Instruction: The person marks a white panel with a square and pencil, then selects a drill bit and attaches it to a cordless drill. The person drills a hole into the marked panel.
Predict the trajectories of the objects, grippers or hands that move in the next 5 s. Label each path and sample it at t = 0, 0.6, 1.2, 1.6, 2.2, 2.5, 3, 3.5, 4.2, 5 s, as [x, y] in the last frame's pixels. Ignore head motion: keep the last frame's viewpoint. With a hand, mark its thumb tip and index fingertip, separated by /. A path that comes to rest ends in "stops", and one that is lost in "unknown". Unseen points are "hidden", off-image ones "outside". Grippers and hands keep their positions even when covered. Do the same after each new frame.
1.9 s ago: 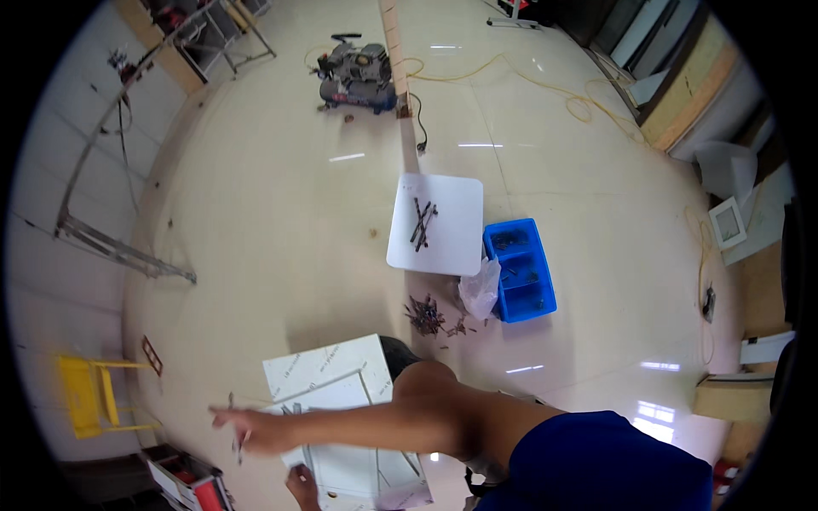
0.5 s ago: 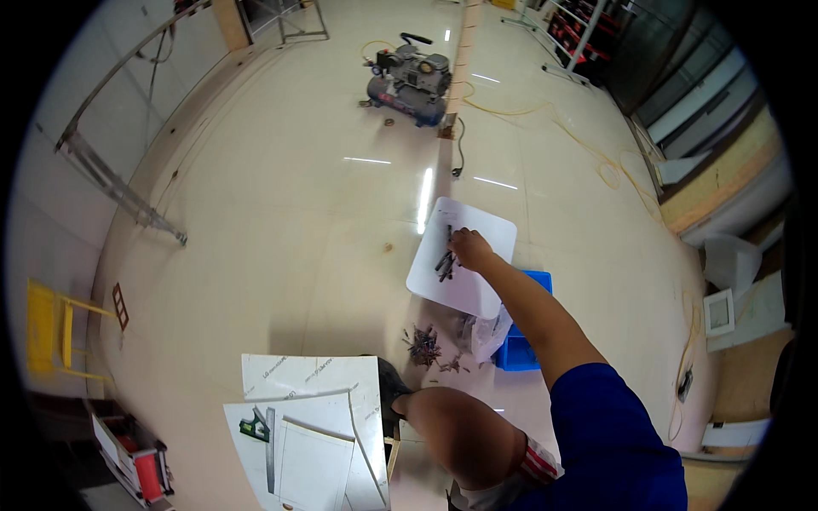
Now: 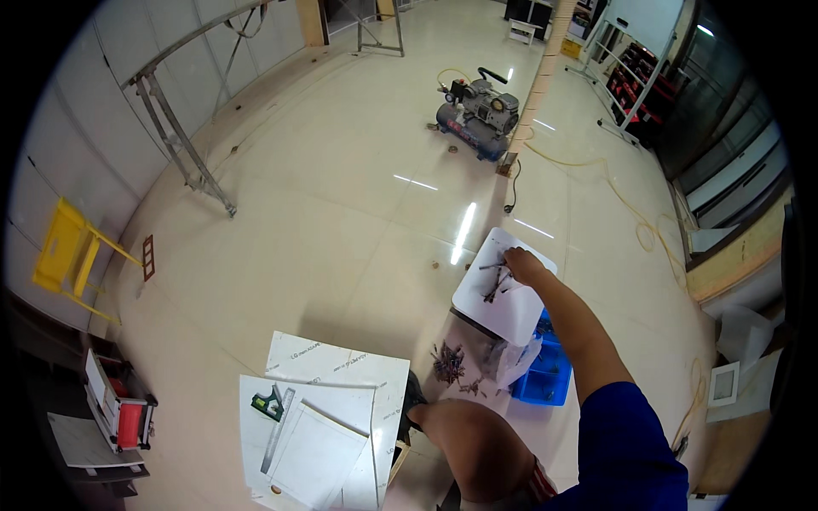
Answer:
short silver twist drill bit: [495, 266] [405, 411] [416, 361] [418, 361] [403, 396] [391, 456] [421, 451] [360, 402] [366, 401] [329, 452]
long thin masonry drill bit: [513, 280] [513, 280] [501, 279] [509, 279] [496, 397] outside [496, 508] [516, 298] [507, 294] [501, 301]
left hand: outside [394, 429]/[380, 405] [417, 376]/[417, 375] [422, 376]/[420, 375] [427, 419]/[426, 404] [431, 479]/[432, 471] [437, 464]/[430, 457] [377, 412]/[373, 404] [384, 403]/[375, 385] [346, 455]/[335, 442]
right hand: [508, 265]/[507, 264] [432, 397]/[424, 395] [477, 300]/[474, 311] [486, 298]/[480, 309] [483, 419]/[479, 424] [484, 499]/[485, 495] [490, 466]/[492, 467] [509, 320]/[508, 328] [496, 284]/[504, 288] [504, 277]/[509, 276]

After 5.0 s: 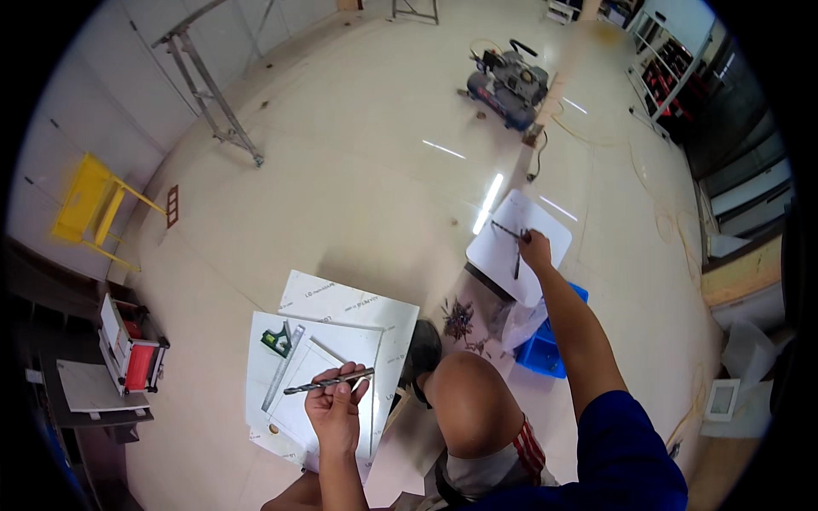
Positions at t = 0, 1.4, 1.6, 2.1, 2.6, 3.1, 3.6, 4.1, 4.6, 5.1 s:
short silver twist drill bit: [329, 382] [216, 442] [212, 442] [215, 446] [213, 442] [217, 446] [221, 447] [222, 446] [218, 440] [217, 439]
long thick masonry drill bit: [511, 233] [182, 452] stops
left hand: [344, 384]/[336, 370] [229, 434]/[214, 425] [227, 436]/[213, 430] [228, 438]/[212, 435] [227, 435]/[210, 430] [231, 435]/[213, 431] [234, 433]/[216, 431] [236, 431]/[218, 430] stops
right hand: [520, 241]/[525, 241] [239, 425]/[234, 421] [234, 429]/[229, 426] [231, 427]/[229, 424] [234, 422]/[232, 419] [234, 422]/[232, 418] [236, 426]/[233, 419] [234, 425]/[235, 416] stops

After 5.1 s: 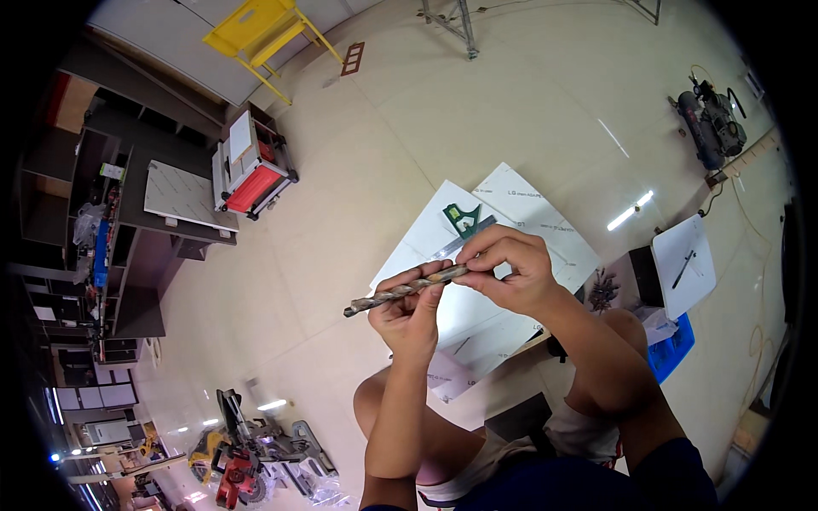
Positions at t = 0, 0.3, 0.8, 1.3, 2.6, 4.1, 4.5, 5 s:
short silver twist drill bit: [404, 290] [398, 288] [414, 249] [481, 280] [365, 385] [436, 326] [461, 216] [487, 46]
long thick masonry drill bit: [408, 290] [402, 288] [511, 166] [690, 290] stops
left hand: [435, 284]/[416, 272] [436, 283]/[416, 271] [428, 256]/[418, 242] [488, 288]/[481, 285] [381, 392]/[371, 371] [461, 331]/[463, 335] [487, 256]/[494, 278] [332, 202]/[320, 226]
right hand: [459, 275]/[475, 267] [457, 275]/[467, 262] [550, 164]/[542, 172] [690, 297]/[687, 297] [637, 334]/[630, 326] [612, 343]/[615, 336] [659, 290]/[648, 296] [742, 235]/[732, 243]

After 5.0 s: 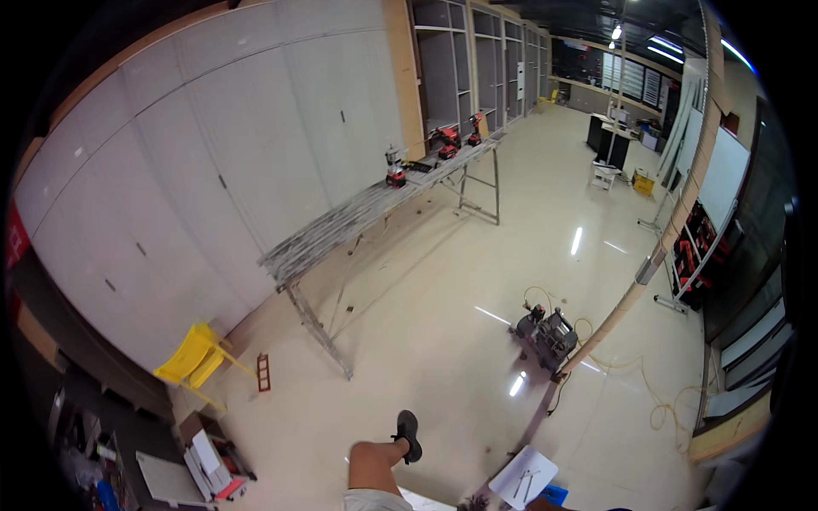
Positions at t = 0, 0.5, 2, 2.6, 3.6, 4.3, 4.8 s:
short silver twist drill bit: [347, 445] [339, 352] [390, 243] hidden [441, 152] [462, 195] [413, 229]
red and black cordless drill: [476, 128] [476, 128] [476, 128] [476, 128] [484, 114] [464, 165] [420, 199]
slim spiral drill bit: hidden hidden hidden [473, 143] hidden [466, 225] [399, 267]
left hand: outside [336, 357]/[337, 363] [391, 244]/[390, 251] [434, 201]/[432, 206] [440, 152]/[438, 151] [455, 192]/[461, 194] [412, 221]/[414, 226]
right hand: [524, 484]/[520, 487] [504, 435]/[498, 439] [466, 228]/[467, 228] [486, 142]/[495, 137] [487, 127]/[486, 125] [474, 186]/[469, 191] [422, 222]/[426, 233]

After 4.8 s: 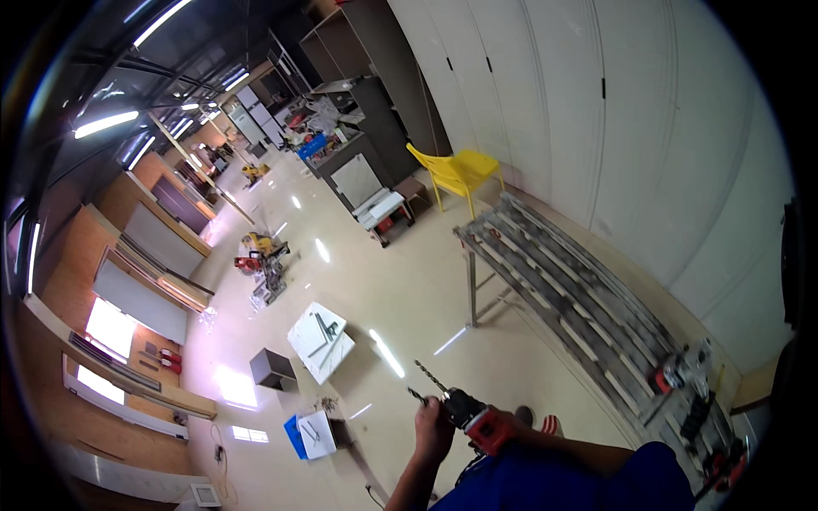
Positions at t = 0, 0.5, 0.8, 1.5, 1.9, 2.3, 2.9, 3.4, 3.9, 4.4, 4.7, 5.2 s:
short silver twist drill bit: [421, 399] [372, 346] [343, 318] [307, 257] hidden hidden hidden hidden hidden hidden hidden hidden
red and black cordless drill: [481, 423] [408, 356] [377, 320] [328, 235] [318, 210] [321, 181] [317, 174] [304, 165] [299, 167] [292, 168] [304, 185] [301, 175]
slim spiral drill bit: [431, 376] [381, 351] [369, 322] [313, 225] [319, 196] [358, 186] [379, 185] [378, 176] [365, 179] [348, 172] [337, 181] [319, 173]
left hand: [438, 400]/[447, 404] [377, 351]/[395, 345] [357, 312]/[365, 314] [319, 253]/[320, 256] [333, 226]/[332, 226] [334, 215]/[335, 210] [332, 200]/[328, 196] [323, 195]/[323, 191] [316, 197]/[316, 195] [310, 196]/[306, 194] [311, 203]/[309, 197] [304, 187]/[299, 186]
right hand: [478, 420]/[468, 423] [422, 392]/[413, 371] [395, 338]/[390, 333] [328, 250]/[331, 242] [319, 223]/[319, 217] [329, 175]/[332, 190] [344, 175]/[342, 187] [325, 161]/[331, 175] [318, 162]/[323, 175] [306, 162]/[311, 174] [324, 152]/[319, 158] [314, 151]/[311, 154]

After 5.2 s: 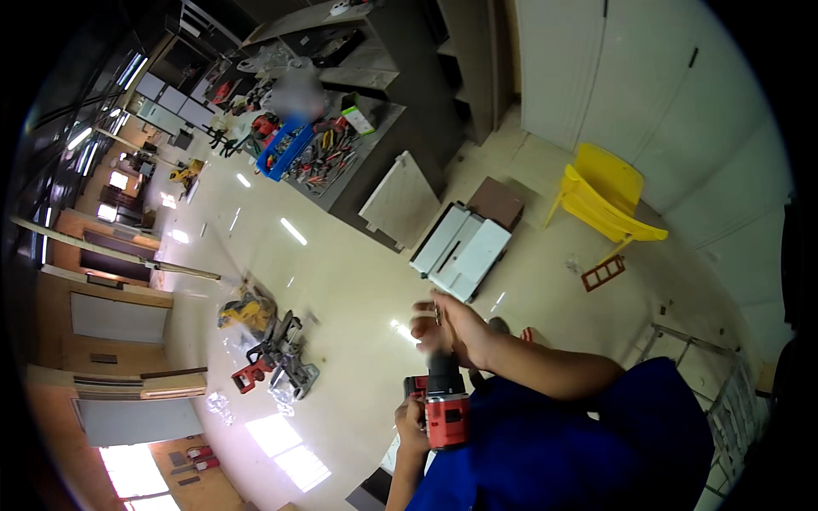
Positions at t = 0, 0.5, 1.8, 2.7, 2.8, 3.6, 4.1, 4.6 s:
red and black cordless drill: [445, 409] [361, 348] [234, 243] [235, 199] [236, 198] [231, 199] [243, 183] [245, 185]
slim spiral drill bit: [437, 322] [357, 267] [268, 210] [220, 143] [222, 143] hidden hidden hidden
left hand: [444, 407]/[426, 407] [372, 361]/[349, 355] [262, 257]/[263, 257] [236, 192]/[240, 189] [236, 191]/[240, 189] [233, 198]/[236, 199] [240, 187]/[239, 184] [241, 194]/[244, 184]
right hand: [431, 293]/[429, 312] [330, 277]/[343, 288] [212, 191]/[211, 201] [214, 150]/[222, 141] [217, 149]/[222, 142] [341, 160]/[342, 162] [320, 214]/[324, 217] [361, 268]/[359, 268]

